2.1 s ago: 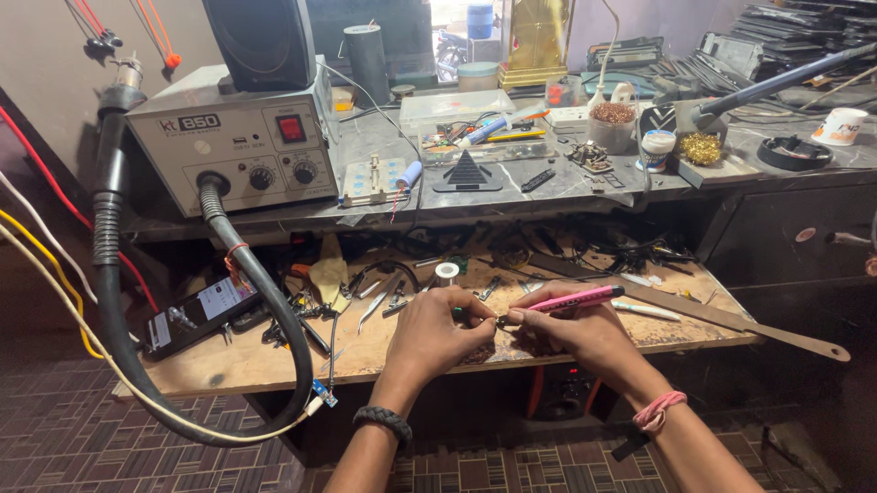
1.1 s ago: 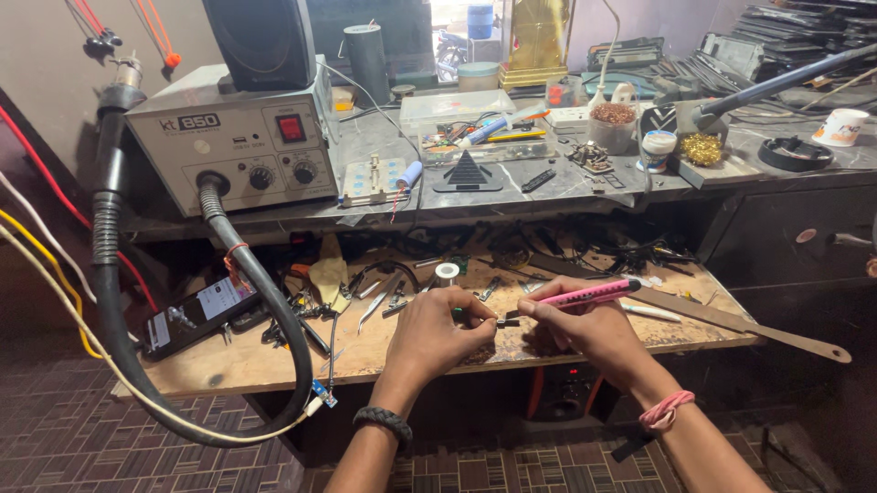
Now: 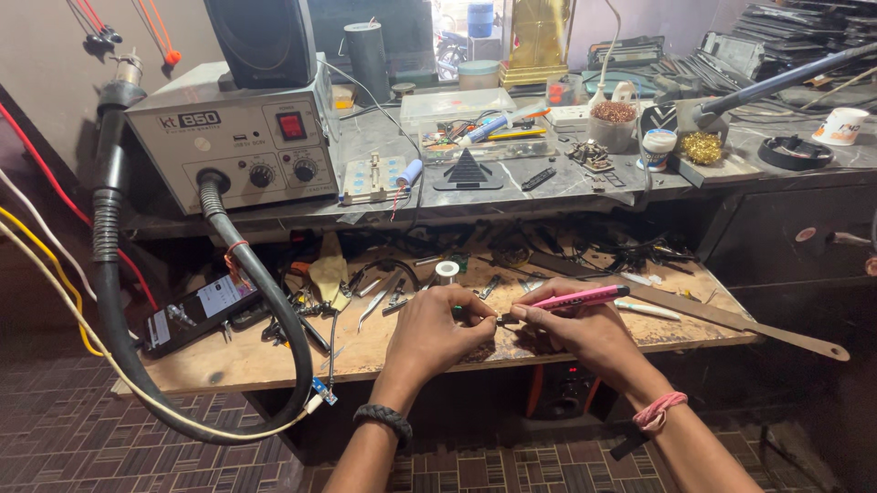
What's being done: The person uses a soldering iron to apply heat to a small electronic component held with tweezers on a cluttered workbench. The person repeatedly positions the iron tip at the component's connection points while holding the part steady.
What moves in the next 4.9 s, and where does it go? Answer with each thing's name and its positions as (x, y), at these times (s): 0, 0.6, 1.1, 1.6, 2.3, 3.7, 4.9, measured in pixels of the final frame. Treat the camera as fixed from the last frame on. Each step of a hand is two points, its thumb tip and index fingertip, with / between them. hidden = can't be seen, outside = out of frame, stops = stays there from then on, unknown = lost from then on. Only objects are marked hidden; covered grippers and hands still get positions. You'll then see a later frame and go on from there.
pink utility knife: (578, 297) (580, 289) (604, 282) (579, 288) (579, 291) (590, 296) (582, 302)
right hand: (521, 314)/(520, 311) (523, 308)/(519, 311) (562, 263)/(550, 279) (525, 295)/(528, 305) (526, 304)/(525, 299) (534, 302)/(533, 304) (524, 313)/(528, 315)

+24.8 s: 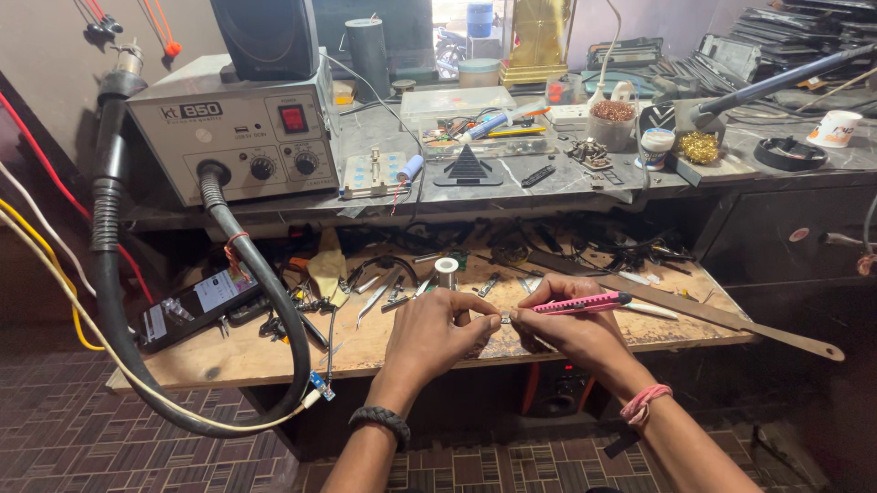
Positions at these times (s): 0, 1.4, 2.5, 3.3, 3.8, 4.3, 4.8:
pink utility knife: (580, 304) (578, 303) (589, 298) (539, 250) (554, 301) stops
blue-handled soldering iron: (774, 82) (774, 82) (774, 82) (774, 82) (774, 82) (771, 76) (690, 234)
right hand: (516, 312)/(523, 316) (513, 311)/(521, 316) (527, 311)/(529, 311) (522, 263)/(559, 302) (750, 119)/(761, 159) (805, 42)/(779, 67) (742, 230)/(720, 241)

